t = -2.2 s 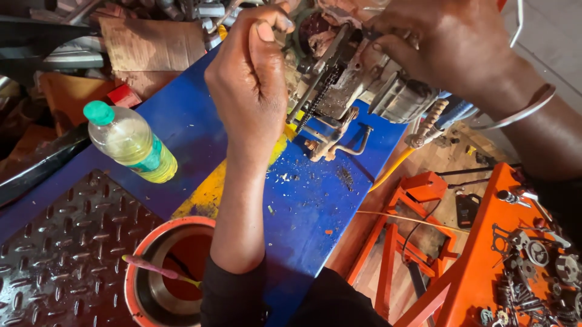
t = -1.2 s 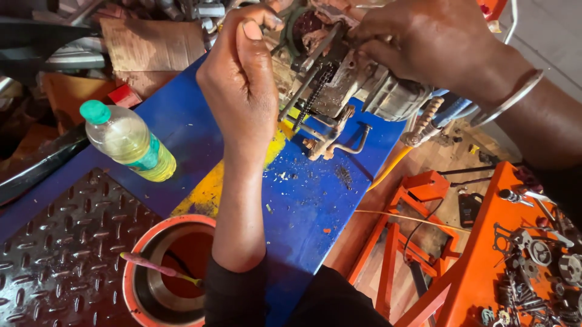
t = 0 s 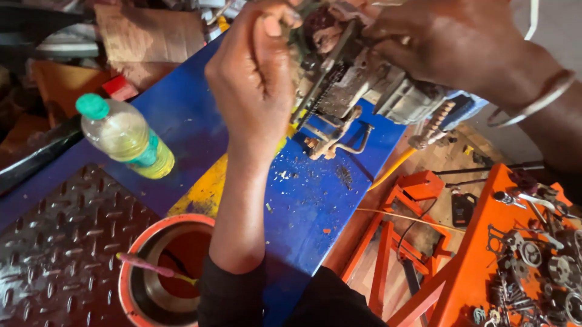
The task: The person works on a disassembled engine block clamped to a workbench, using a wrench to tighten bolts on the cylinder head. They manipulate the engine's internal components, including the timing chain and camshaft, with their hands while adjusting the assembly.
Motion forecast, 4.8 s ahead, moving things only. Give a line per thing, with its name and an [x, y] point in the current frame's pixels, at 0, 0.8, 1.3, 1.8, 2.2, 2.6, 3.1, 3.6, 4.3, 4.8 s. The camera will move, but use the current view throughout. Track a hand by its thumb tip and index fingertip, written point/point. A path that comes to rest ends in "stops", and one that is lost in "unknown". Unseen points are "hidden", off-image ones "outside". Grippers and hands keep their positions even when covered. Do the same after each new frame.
right hand: [383, 46]/[380, 33] [384, 47]/[383, 28] [387, 47]/[393, 30] [374, 66]/[372, 56] [391, 34]/[394, 21] [374, 56]/[378, 46] [388, 23]/[387, 18] [387, 41]/[381, 24] [361, 16]/[355, 6] [372, 7]/outside

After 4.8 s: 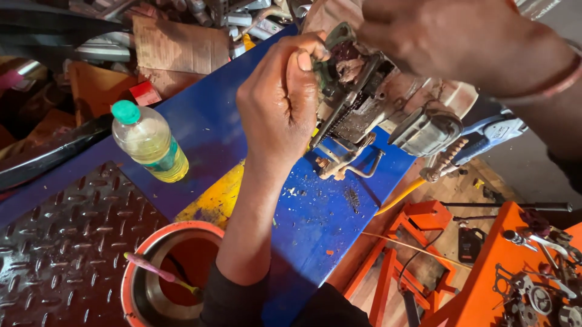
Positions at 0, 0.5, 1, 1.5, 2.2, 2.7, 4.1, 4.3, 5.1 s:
left hand: [302, 52]/[315, 50] [299, 49]/[314, 51] [296, 48]/[310, 49] [296, 52]/[308, 53] [293, 50]/[306, 56] [358, 95]/[352, 79] [380, 87]/[379, 79] [402, 155]/[404, 146] [358, 133]/[352, 134]
right hand: [394, 43]/[386, 28] [390, 50]/[377, 39] [401, 61]/[402, 50] [391, 67]/[395, 63] [404, 70]/[409, 67] [410, 70]/[412, 60] [462, 131]/[470, 124] [437, 195]/[437, 191] [411, 106]/[415, 92]

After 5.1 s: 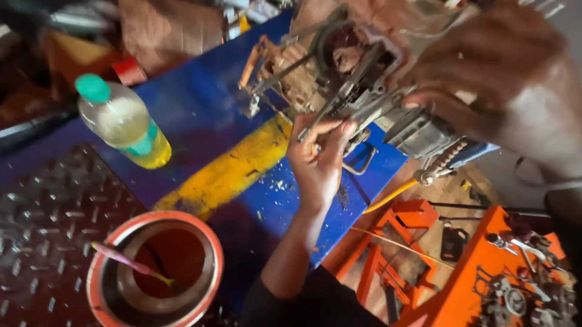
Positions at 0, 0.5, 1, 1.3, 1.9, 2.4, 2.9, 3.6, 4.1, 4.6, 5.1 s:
flat metal scraper blade: [380, 104] hidden hidden hidden hidden hidden hidden hidden hidden hidden [350, 94]
black timing chain: [347, 98] [326, 126] [333, 120] [334, 120] [338, 119] [340, 112] hidden hidden hidden [306, 103] [306, 103]
left hand: [350, 127]/[344, 127] [352, 109]/[339, 102] [354, 96]/[343, 96] [352, 95]/[346, 93] [359, 96]/[350, 95] [361, 94]/[353, 89] [353, 101]/[350, 86] [349, 102]/[343, 89] [348, 96]/[341, 94] [346, 111]/[353, 98] [343, 110]/[342, 107]
right hand: [408, 101]/[414, 86] [396, 90]/[371, 74] [400, 85]/[379, 67] [393, 86]/[379, 68] [389, 81]/[391, 63] [397, 76]/[410, 62] [395, 69]/[389, 59] [394, 75]/[386, 66] [389, 79]/[385, 64] [396, 77]/[372, 66] [389, 81]/[370, 73]

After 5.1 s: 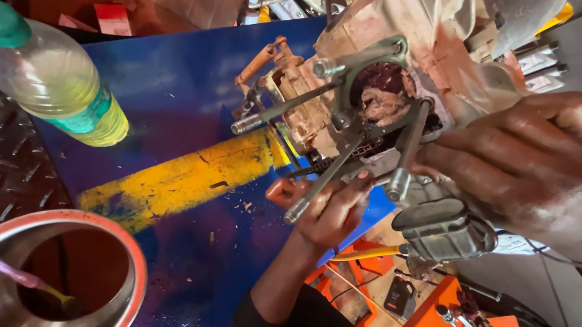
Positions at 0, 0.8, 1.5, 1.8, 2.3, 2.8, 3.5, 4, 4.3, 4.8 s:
flat metal scraper blade: [384, 163] [388, 165] [384, 170] [386, 166] [371, 167] [369, 170] [367, 167] [367, 166] [372, 171] [373, 168]
left hand: [365, 174]/[368, 175] [370, 182]/[377, 169] [371, 180]/[378, 171] [378, 187]/[388, 170] [372, 187]/[380, 165] [372, 188]/[381, 168] [375, 187]/[377, 168] [371, 184]/[375, 166] [376, 189]/[379, 170] [375, 190]/[381, 170]
right hand: [438, 170]/[422, 153] [433, 163]/[447, 106] [426, 171]/[422, 102] [417, 175]/[419, 102] [401, 162]/[411, 108] [407, 167]/[415, 108] [400, 178]/[413, 106] [398, 178]/[411, 110] [400, 172]/[423, 112] [402, 186]/[419, 112]

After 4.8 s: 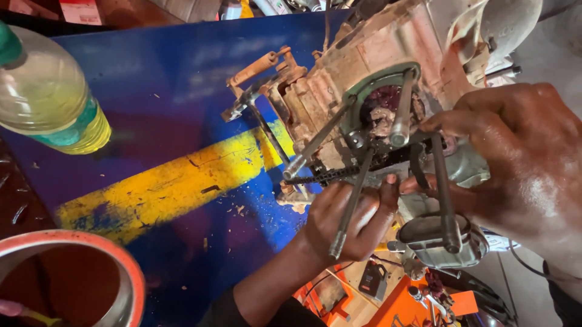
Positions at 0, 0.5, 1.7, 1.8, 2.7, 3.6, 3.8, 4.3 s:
flat metal scraper blade: [386, 174] [388, 174] [385, 176] [385, 174] [399, 188] [379, 209] [377, 203] [382, 195]
left hand: [385, 194]/[393, 176] [392, 198]/[396, 181] [385, 195]/[394, 178] [385, 197]/[394, 180] [376, 193]/[378, 183] [379, 211]/[372, 211] [381, 197]/[374, 207] [394, 198]/[386, 201]
right hand: [413, 191]/[435, 123] [415, 190]/[434, 124] [419, 173]/[440, 118] [415, 178]/[439, 119] [431, 178]/[464, 136] [380, 245]/[349, 259] [383, 234]/[354, 253] [376, 228]/[358, 245]

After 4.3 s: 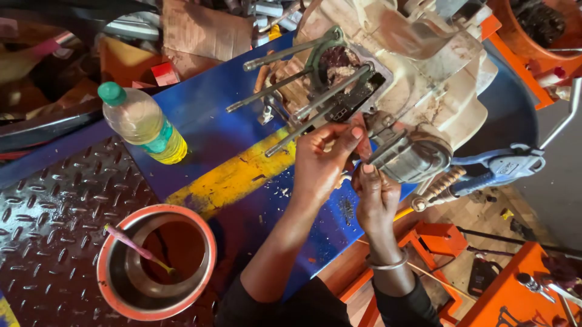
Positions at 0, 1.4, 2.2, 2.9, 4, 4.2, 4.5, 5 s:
flat metal scraper blade: [361, 136] [344, 188] [309, 218] [342, 154] [341, 209] [350, 183] [373, 117] [351, 106]
black timing chain: [342, 109] [342, 109] [342, 109] [342, 109] [342, 109] [329, 88] [334, 73] [314, 70]
left hand: [359, 131]/[362, 139] [338, 174]/[321, 166] [433, 94]/[448, 73] unknown
right hand: [370, 168]/[363, 190] [341, 204]/[347, 201] [316, 233]/[315, 236] [342, 172]/[338, 171] [352, 219]/[344, 217] [458, 208]/[443, 203] [398, 121]/[398, 125] [374, 117]/[365, 109]

